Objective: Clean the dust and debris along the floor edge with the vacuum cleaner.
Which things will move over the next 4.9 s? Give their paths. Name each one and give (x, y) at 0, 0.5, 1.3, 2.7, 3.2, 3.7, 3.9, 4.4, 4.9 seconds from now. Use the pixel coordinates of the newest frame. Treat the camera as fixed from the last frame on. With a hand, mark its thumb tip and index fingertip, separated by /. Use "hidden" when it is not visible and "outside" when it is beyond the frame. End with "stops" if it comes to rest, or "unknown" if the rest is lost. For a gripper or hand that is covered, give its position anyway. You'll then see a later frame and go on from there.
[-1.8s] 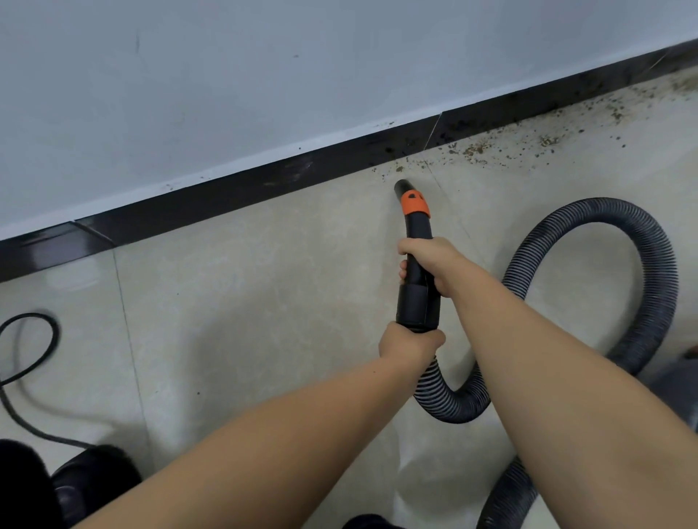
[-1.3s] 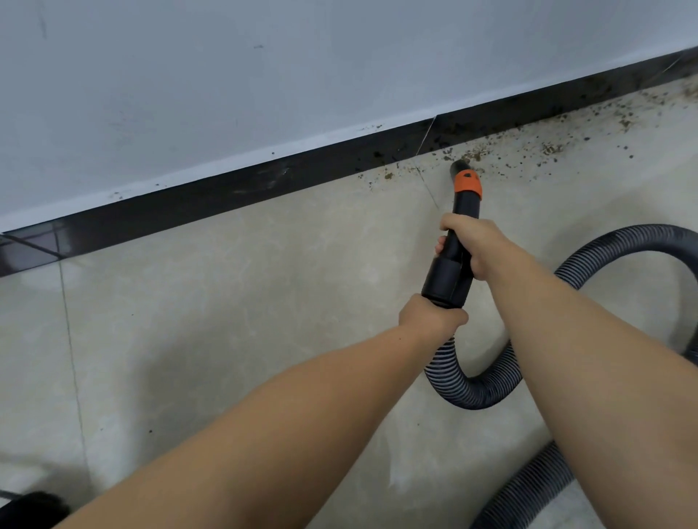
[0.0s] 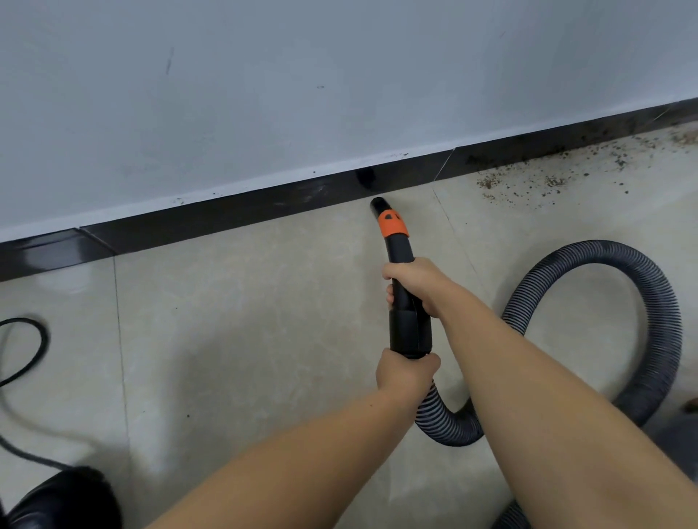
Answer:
black and orange vacuum nozzle with ribbed hose: (406, 297) (456, 275) (501, 303) hidden hidden hidden hidden hidden hidden
left hand: (432, 359)/(415, 350) (467, 334)/(448, 326) (500, 431)/(480, 403) unknown
right hand: (384, 280)/(390, 277) (438, 256)/(444, 255) (475, 265)/(488, 267) unknown

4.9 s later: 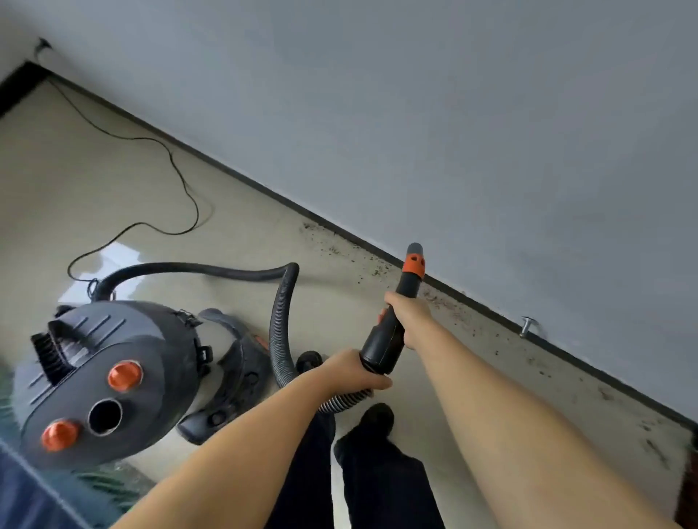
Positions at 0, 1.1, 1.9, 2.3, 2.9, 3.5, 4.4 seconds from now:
black and orange vacuum nozzle with ribbed hose: (396, 312) (339, 315) (324, 314) (333, 300) (310, 288) (337, 295) (309, 277)
left hand: (391, 385)/(380, 377) (349, 338)/(344, 336) (339, 337)/(335, 336) (340, 324)/(337, 321) (326, 308)/(322, 306) (343, 319)/(339, 316) (321, 297)/(317, 296)
right hand: (381, 307)/(390, 305) (331, 309)/(333, 308) (316, 311)/(317, 309) (326, 294)/(327, 293) (301, 285)/(302, 284) (331, 290)/(332, 289) (301, 274)/(302, 272)

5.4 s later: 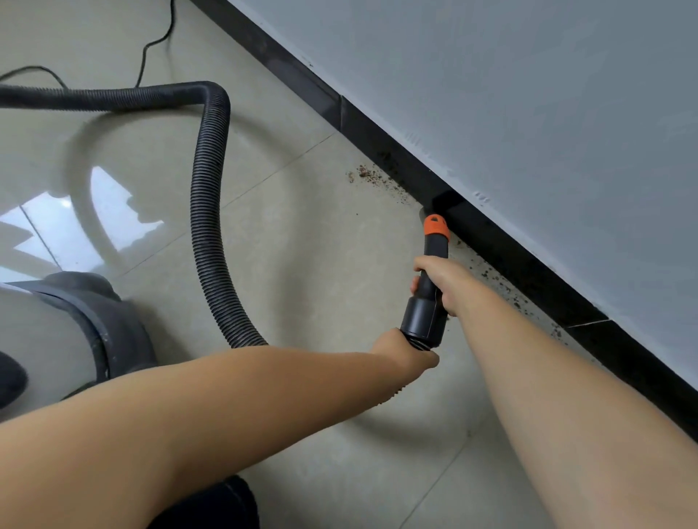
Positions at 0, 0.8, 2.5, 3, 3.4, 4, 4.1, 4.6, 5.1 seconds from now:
black and orange vacuum nozzle with ribbed hose: (429, 290) (393, 237) (386, 317) (409, 423) (450, 459) (413, 385) (430, 410) (488, 464) (409, 356)
left hand: (434, 356)/(422, 345) (410, 292)/(400, 286) (404, 392)/(386, 392) outside/(400, 518) outside (400, 471)/(393, 458) (408, 501)/(402, 484) outside (397, 435)/(391, 423)
right hand: (411, 273)/(417, 271) (375, 225)/(378, 221) (367, 301)/(371, 299) (396, 395)/(401, 391) (440, 423)/(444, 425) (402, 359)/(409, 357) (421, 379)/(425, 378) (481, 430)/(490, 437) (400, 331)/(406, 331)

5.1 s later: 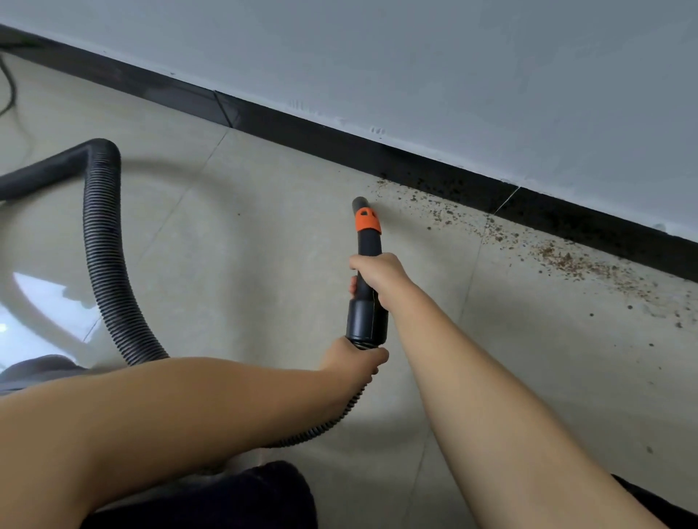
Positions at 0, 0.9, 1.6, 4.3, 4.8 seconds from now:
black and orange vacuum nozzle with ribbed hose: (368, 288) (435, 300) (408, 284) (448, 329) (551, 420)
left hand: (384, 355)/(377, 349) (441, 374)/(435, 365) (417, 354)/(408, 345) unknown
right hand: (352, 271)/(357, 269) (419, 281)/(425, 280) (395, 266)/(398, 265) (430, 314)/(433, 311) (532, 390)/(539, 389)

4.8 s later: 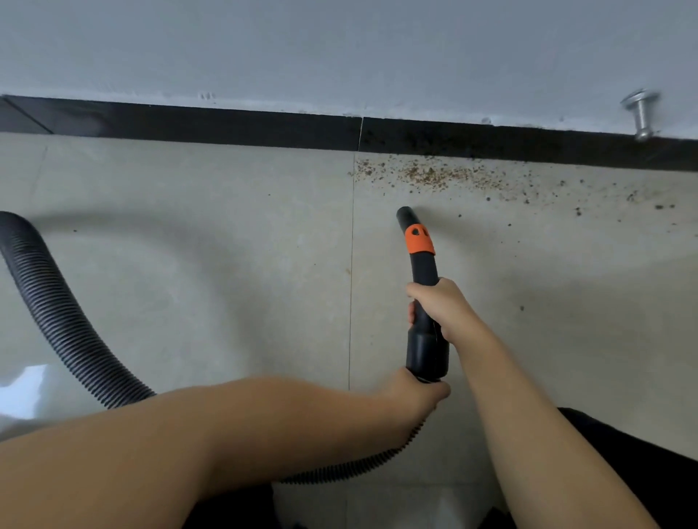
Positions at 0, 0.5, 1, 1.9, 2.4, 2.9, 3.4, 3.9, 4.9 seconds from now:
black and orange vacuum nozzle with ribbed hose: (426, 315) (518, 353) (482, 331) (488, 303) (416, 291) (462, 301) (415, 280) (406, 270) (417, 261)
left hand: (444, 392)/(438, 388) (518, 432)/(512, 429) (491, 410)/(487, 407) (504, 377)/(500, 371) (447, 361)/(439, 357) (471, 374)/(465, 367) (437, 346)/(433, 344) (428, 334)/(420, 331) (439, 325)/(429, 318)
right hand: (408, 296)/(413, 294) (496, 329)/(504, 330) (462, 312)/(470, 310) (469, 286)/(476, 285) (397, 280)/(400, 275) (440, 276)/(447, 279) (395, 265)/(399, 263) (389, 256)/(392, 252) (400, 246)/(403, 241)

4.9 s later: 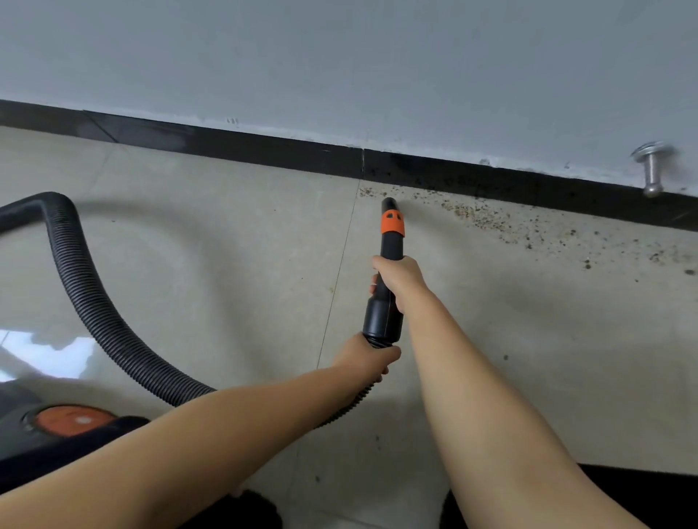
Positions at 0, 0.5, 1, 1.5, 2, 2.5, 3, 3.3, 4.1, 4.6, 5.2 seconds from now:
black and orange vacuum nozzle with ribbed hose: (386, 287) (453, 293) (402, 280) (358, 265) (442, 268) (368, 262) (322, 252) (292, 286) (490, 338) (588, 390) (619, 376)
left hand: (397, 353)/(390, 345) (451, 360)/(443, 349) (409, 344)/(402, 337) (369, 326)/(363, 322) (440, 331)/(433, 323) (382, 322)/(376, 318) (352, 306)/(343, 304) (329, 338)/(318, 336) (494, 422)/(485, 414) (585, 478)/(580, 467) (639, 467)/(633, 457)
right hand: (373, 270)/(378, 266) (441, 273)/(447, 273) (389, 263)/(395, 260) (345, 250)/(350, 246) (430, 250)/(437, 249) (354, 246)/(359, 242) (305, 243)/(309, 239) (269, 275)/(274, 272) (475, 315)/(481, 314) (566, 362)/(575, 362) (589, 348)/(599, 349)

